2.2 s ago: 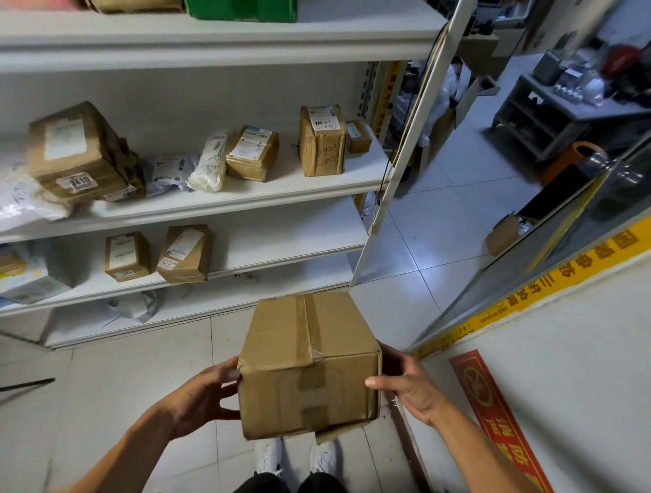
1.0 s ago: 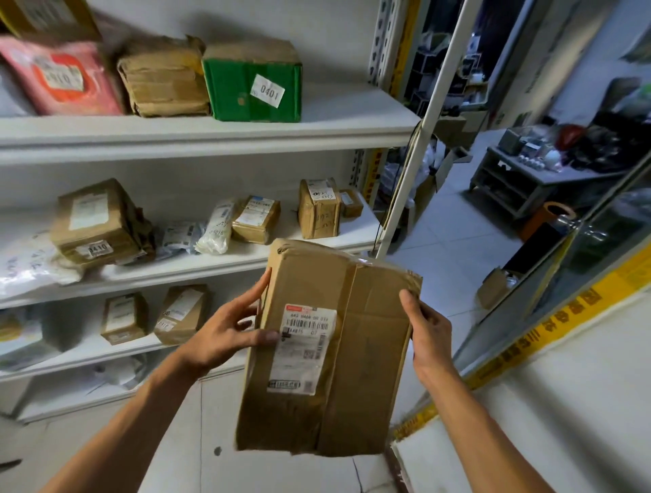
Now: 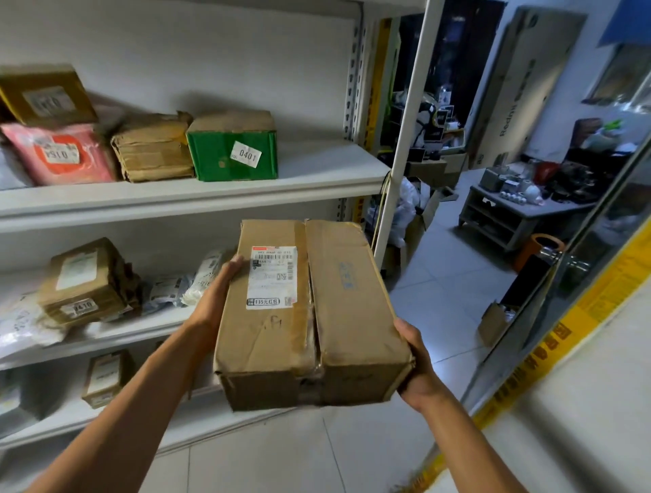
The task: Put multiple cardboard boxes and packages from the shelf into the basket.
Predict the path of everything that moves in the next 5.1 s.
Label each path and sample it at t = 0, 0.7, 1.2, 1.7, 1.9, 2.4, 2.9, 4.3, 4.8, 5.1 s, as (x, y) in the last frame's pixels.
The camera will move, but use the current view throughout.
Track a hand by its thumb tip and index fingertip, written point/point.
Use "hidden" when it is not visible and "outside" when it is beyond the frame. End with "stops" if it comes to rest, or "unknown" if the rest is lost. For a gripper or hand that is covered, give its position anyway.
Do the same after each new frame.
large brown cardboard box: (310, 315) (354, 203) (346, 165) (338, 144) (335, 139) stops
green cardboard box: (233, 147) (233, 147) (233, 147) (233, 147) (233, 147) (233, 147) (237, 143) (305, 417) (284, 402) (276, 339)
left hand: (241, 261)/(266, 274) (275, 164)/(294, 180) (300, 199)/(294, 151) (303, 161)/(291, 168) (300, 152)/(288, 163) (242, 164)/(216, 145) (218, 164)/(193, 149) (248, 377)/(240, 334) (215, 378)/(231, 357) (220, 381)/(222, 313)
right hand: (390, 323)/(360, 313) (433, 206)/(395, 205) (402, 139)/(377, 155) (377, 172)/(383, 171) (372, 165)/(382, 174) (313, 174)/(316, 178) (238, 168)/(277, 150) (318, 368)/(336, 310) (301, 359)/(322, 302) (307, 327)/(322, 287)

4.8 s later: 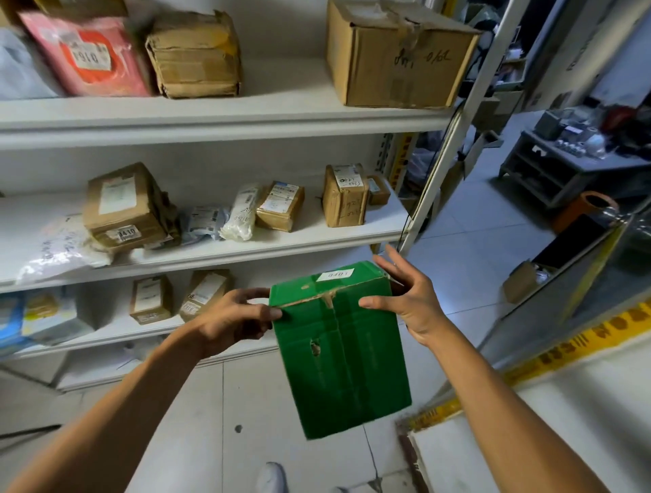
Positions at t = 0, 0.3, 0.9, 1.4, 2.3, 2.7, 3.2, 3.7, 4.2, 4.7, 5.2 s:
green cardboard box: (340, 348) (332, 286) (344, 267) (332, 276) (314, 321) (313, 329) (324, 310) (345, 306) (306, 294) (308, 288) (297, 123)
left hand: (279, 321)/(283, 299) (280, 323)/(277, 255) (272, 321)/(293, 258) (280, 303)/(288, 266) (262, 371)/(267, 309) (267, 358)/(277, 288) (275, 346)/(295, 286) (294, 318)/(288, 262) (257, 289)/(280, 305) (257, 286)/(281, 298) (223, 99)/(237, 113)
right hand: (363, 309)/(379, 251) (374, 278)/(381, 235) (398, 282)/(357, 283) (374, 327)/(373, 279) (360, 342)/(359, 281) (356, 369)/(357, 298) (373, 301)/(349, 315) (387, 315)/(363, 326) (395, 281)/(390, 266) (366, 271)/(365, 256) (334, 195)/(350, 156)

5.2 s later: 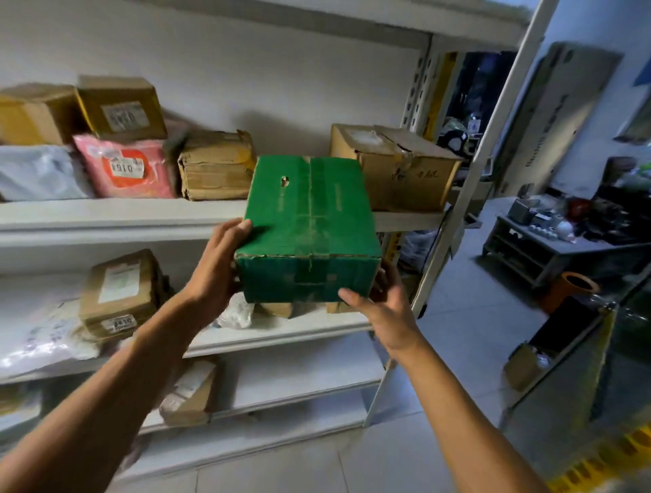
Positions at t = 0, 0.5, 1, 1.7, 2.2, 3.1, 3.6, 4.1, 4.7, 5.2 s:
green cardboard box: (308, 229) (313, 190) (304, 168) stops
crumpled cardboard box with yellow tape: (217, 165) (217, 165) (217, 165) (217, 159) (218, 163) (215, 223) (230, 281) (235, 321) (262, 366) (244, 365)
left hand: (251, 221)/(257, 224) (277, 218)/(261, 200) (255, 199)/(253, 186) (210, 180)/(193, 175) (208, 170)/(193, 174) (175, 244)/(170, 252) (185, 319)/(188, 308) (201, 336)/(212, 332) (210, 371)/(222, 335) (191, 377)/(189, 321)
right hand: (344, 298)/(359, 262) (339, 228)/(353, 235) (270, 217)/(311, 193) (209, 181)/(255, 160) (215, 194)/(253, 165) (246, 265)/(272, 245) (257, 272)/(251, 270) (257, 326)/(253, 308) (319, 323)/(264, 337) (283, 347)/(257, 346)

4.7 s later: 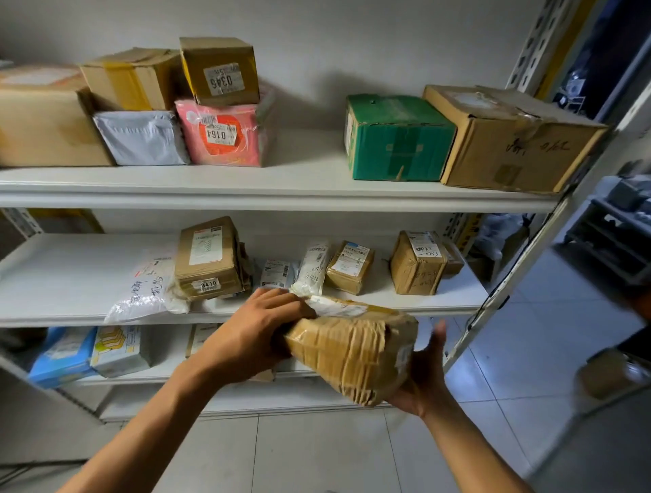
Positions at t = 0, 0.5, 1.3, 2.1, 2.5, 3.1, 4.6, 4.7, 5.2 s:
crumpled cardboard box with yellow tape: (352, 349) (331, 344) (327, 396) (339, 378) (330, 377) (332, 409) outside outside hidden
left hand: (307, 348)/(322, 316) (282, 349)/(280, 294) (292, 334)/(299, 368) (285, 349)/(286, 345) (273, 355)/(273, 350) (286, 371)/(278, 382) outside/(466, 487) outside unknown
right hand: (420, 314)/(352, 318) (384, 336)/(348, 328) (391, 338)/(371, 355) (401, 342)/(368, 346) (371, 363)/(358, 355) (372, 376)/(359, 371) outside outside unknown

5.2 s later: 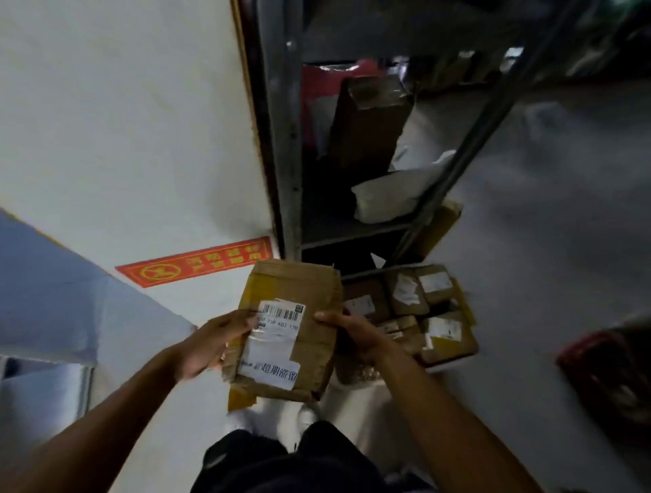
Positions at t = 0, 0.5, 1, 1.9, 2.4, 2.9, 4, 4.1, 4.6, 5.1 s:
crumpled cardboard box with yellow tape: (285, 330) (388, 307) (378, 291) (358, 288) (358, 288) hidden hidden hidden hidden hidden
left hand: (261, 321)/(267, 316) (385, 285)/(378, 291) (370, 280)/(370, 284) (338, 284)/(342, 284) (255, 283)/(262, 281) outside unknown
right hand: (311, 319)/(307, 309) (400, 318)/(403, 316) (381, 304)/(387, 306) (367, 303)/(367, 305) (287, 286)/(292, 280) outside unknown

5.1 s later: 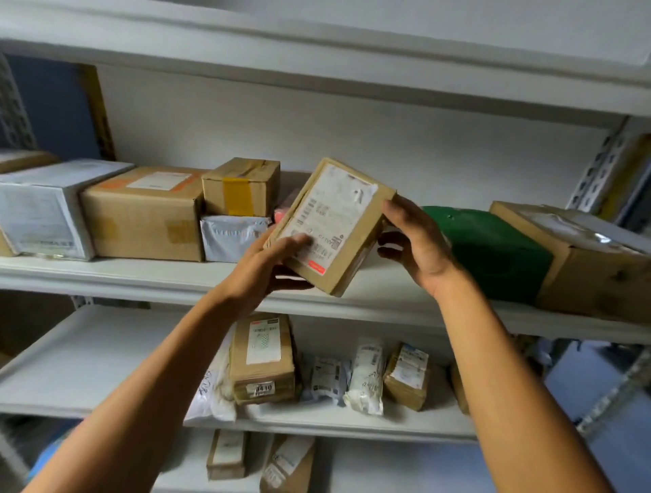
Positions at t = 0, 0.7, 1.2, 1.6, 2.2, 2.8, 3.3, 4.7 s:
small yellow-taped box labeled 0346: (330, 226) (350, 272) (357, 274) (337, 259) (399, 255) (400, 248) stops
pink plastic-wrapped package: (284, 211) (284, 211) (284, 211) (284, 211) (284, 211) (284, 211) (324, 220) (327, 271)
left hand: (303, 241)/(309, 233) (304, 224)/(325, 227) (310, 242)/(313, 233) (301, 256)/(329, 266) (371, 259)/(365, 252) (357, 260)/(354, 249) (324, 222)/(280, 195) (293, 287)/(284, 273)
right hand: (381, 202)/(371, 202) (403, 278)/(364, 293) (397, 275)/(353, 296) (356, 311)/(386, 254) (389, 291)/(446, 270) (376, 284)/(410, 249) (325, 221)/(348, 225) (369, 298)/(355, 296)

